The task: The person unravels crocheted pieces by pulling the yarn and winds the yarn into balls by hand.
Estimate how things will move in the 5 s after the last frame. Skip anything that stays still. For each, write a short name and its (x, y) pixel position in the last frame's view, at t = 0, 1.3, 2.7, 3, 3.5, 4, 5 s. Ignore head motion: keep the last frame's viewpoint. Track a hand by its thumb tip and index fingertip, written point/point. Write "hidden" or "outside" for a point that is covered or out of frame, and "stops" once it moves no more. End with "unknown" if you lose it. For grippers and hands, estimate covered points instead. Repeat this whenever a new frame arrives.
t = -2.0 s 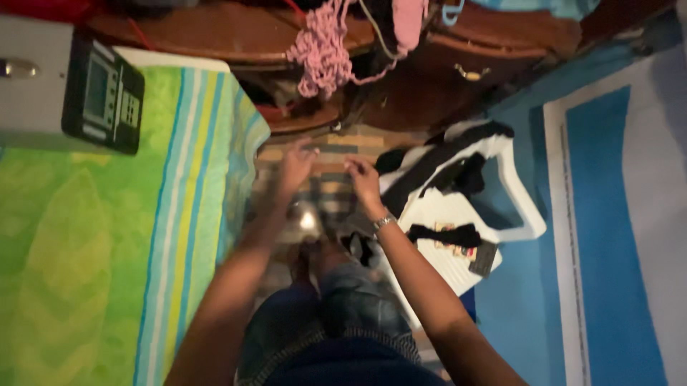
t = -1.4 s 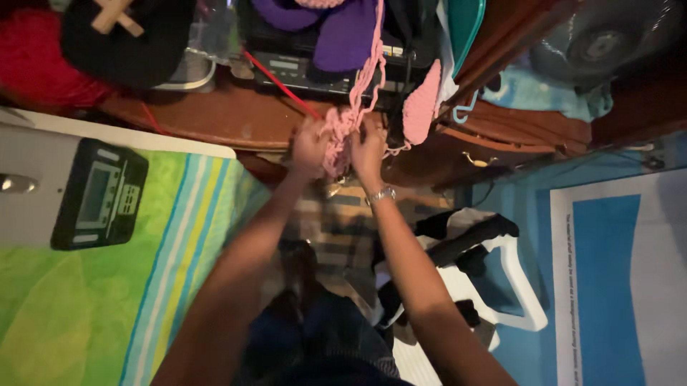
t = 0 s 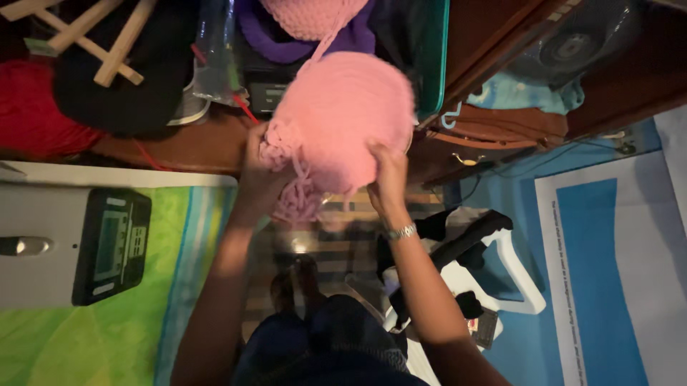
tangled pink yarn: (288, 172) (120, 264) (192, 273) (201, 243) (272, 275) (324, 241) (349, 207)
flat pink crocheted circle: (346, 120) (215, 192) (318, 136) (407, 143) (369, 171) (461, 139) (502, 163)
pink crocheted basket: (311, 16) outside (305, 95) stops
left hand: (297, 162)/(281, 130) (142, 228)/(122, 208) (191, 258)/(181, 230) (208, 239)/(211, 219) (269, 279)/(271, 257) (251, 251)/(254, 251) (154, 197)/(161, 195)
right hand: (377, 147)/(372, 150) outside (340, 139)/(326, 133) (367, 148)/(353, 138) (317, 177)/(303, 169) (439, 146)/(427, 134) (487, 148)/(476, 140)

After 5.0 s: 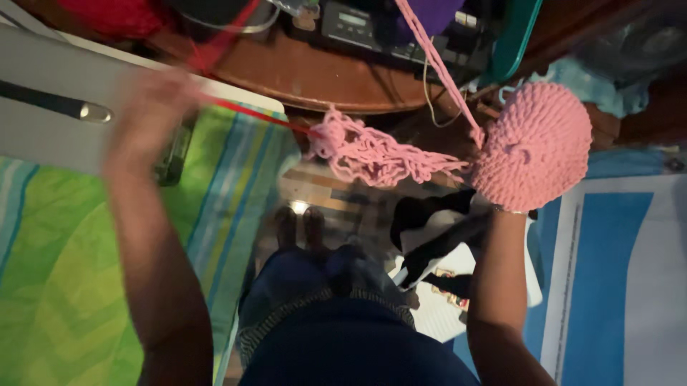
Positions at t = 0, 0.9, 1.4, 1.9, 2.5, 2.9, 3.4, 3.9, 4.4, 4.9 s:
tangled pink yarn: (370, 153) (327, 217) (303, 173) (339, 185) (290, 205) (292, 277) (293, 219) (296, 242) (345, 292) (307, 301)
flat pink crocheted circle: (532, 148) (391, 143) (424, 48) (481, 98) (456, 141) (411, 190) (128, 216) (8, 294) (93, 297) (79, 292)
left hand: (164, 91)/(172, 91) outside (392, 274)/(414, 264) (354, 198)/(362, 191) (279, 158)/(290, 146) (352, 254)/(330, 200) outside/(21, 346) outside (164, 286)/(145, 281) (312, 219)/(312, 217)
right hand: (528, 124)/(517, 114) (372, 134)/(361, 127) (401, 35)/(377, 23) (483, 77)/(472, 79) (516, 160)/(498, 151) (469, 242)/(444, 196) (280, 316)/(276, 281) (294, 296)/(289, 280) (352, 345)/(334, 331) (311, 364)/(299, 362)

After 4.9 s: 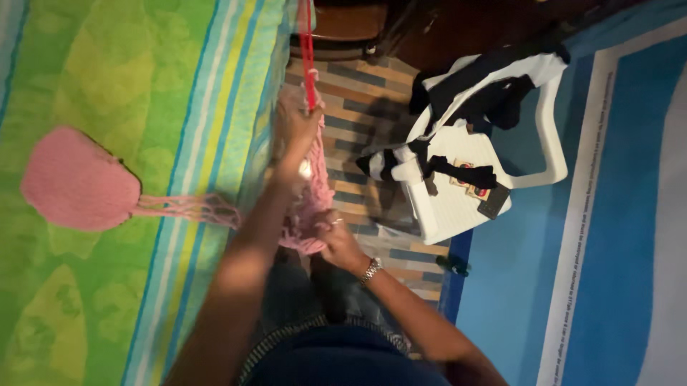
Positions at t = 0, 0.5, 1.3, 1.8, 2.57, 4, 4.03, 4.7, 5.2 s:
tangled pink yarn: (311, 204) (312, 148) (112, 71) outside stops
left hand: (321, 105)/(320, 106) (303, 129)/(312, 139) (37, 1)/(66, 28) outside outside outside outside outside outside
right hand: (321, 239)/(310, 234) (349, 137)/(332, 128) (220, 20)/(207, 20) outside outside outside outside outside outside

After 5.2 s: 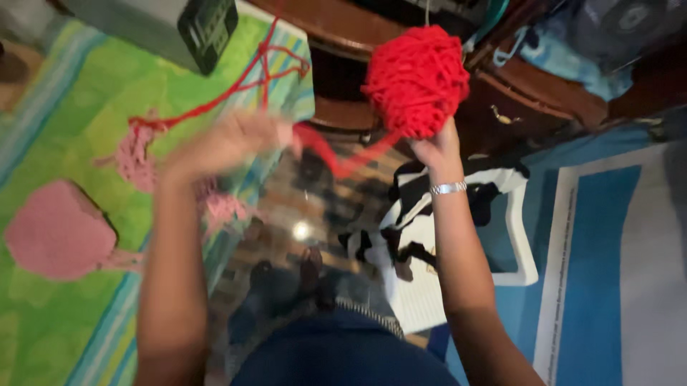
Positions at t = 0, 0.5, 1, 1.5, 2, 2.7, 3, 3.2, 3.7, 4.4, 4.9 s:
red yarn ball: (418, 81) (394, 74) (397, 122) (358, 206) (363, 170) (405, 130) (403, 162) (396, 166) (382, 174) (375, 154) (372, 155)
left hand: (278, 144)/(281, 145) (361, 167)/(361, 159) (333, 129)/(331, 138) (339, 113)/(335, 119) (274, 106)/(277, 109) (364, 171)/(367, 179) (319, 103)/(322, 117) (269, 38)/(281, 61) (352, 127)/(353, 106) (336, 195)/(338, 207) (355, 171)/(353, 165)
right hand: (437, 95)/(418, 85) (422, 88)/(401, 82) (422, 129)/(410, 120) (381, 188)/(371, 164) (388, 164)/(386, 135) (431, 135)/(425, 123) (422, 160)/(422, 139) (413, 167)/(411, 150) (405, 173)/(404, 147) (401, 157)/(395, 147) (387, 167)/(393, 155)

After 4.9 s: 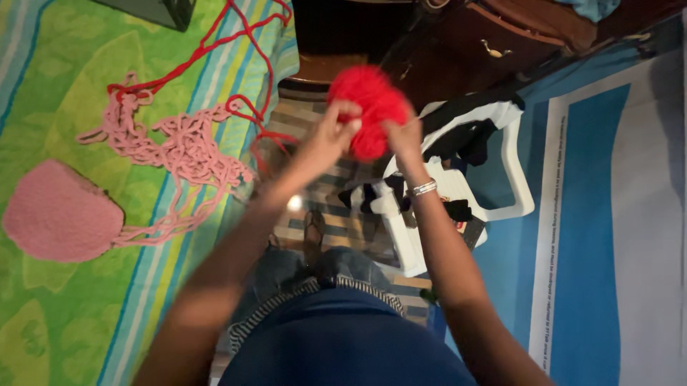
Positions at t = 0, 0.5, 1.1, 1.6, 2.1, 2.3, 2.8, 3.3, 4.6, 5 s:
tangled pink yarn: (180, 150) (180, 150) (180, 150) (180, 150) (180, 150) (180, 150) (180, 150) (208, 163) (74, 202) (87, 220)
red yarn ball: (368, 110) (353, 133) (363, 114) (364, 110) (353, 125) (363, 102) (359, 107) (351, 102) (304, 130) (349, 137)
left hand: (351, 129)/(349, 124) (343, 132)/(342, 142) (334, 153)/(329, 161) (321, 164)/(319, 174) (341, 127)/(340, 124) (338, 158)/(343, 170) (329, 149)/(332, 159) (315, 137)/(313, 127) (156, 136)/(145, 108) (227, 135)/(235, 117)
right hand: (385, 122)/(390, 108) (375, 133)/(373, 112) (389, 127)/(383, 114) (391, 121)/(385, 105) (373, 131)/(371, 108) (392, 117)/(382, 103) (388, 119)/(380, 104) (380, 112)/(378, 88) (334, 138)/(321, 127) (378, 146)/(361, 134)

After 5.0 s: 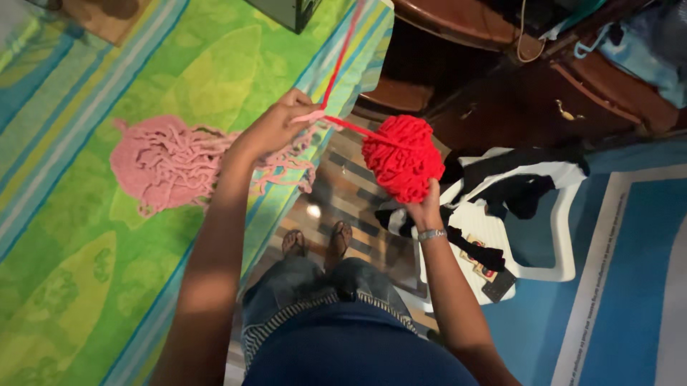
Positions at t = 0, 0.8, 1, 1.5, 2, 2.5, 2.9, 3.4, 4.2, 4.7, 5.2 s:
tangled pink yarn: (204, 159) (190, 158) (194, 160) (190, 156) (222, 159) stops
red yarn ball: (403, 158) (319, 183) (315, 189) (272, 113) (336, 65) (413, 170) (438, 143) (437, 139) (433, 139) (448, 123) (409, 184)
left hand: (314, 124)/(325, 110) (264, 92)/(270, 89) (234, 82)/(242, 86) (272, 172)/(270, 177) (302, 135)/(302, 119) (425, 118)/(405, 124) (409, 154)/(401, 166) (383, 162)/(380, 157) (433, 270)/(415, 268) (347, 152)/(342, 164) (388, 124)/(378, 135)
right hand: (428, 173)/(414, 158) (343, 166)/(332, 150) (335, 168)/(322, 153) (310, 132)/(302, 116) (384, 87)/(358, 74) (439, 157)/(432, 145) (468, 153)/(464, 142) (479, 141)/(466, 128) (464, 145)/(461, 132) (484, 128)/(473, 118) (433, 164)/(425, 148)

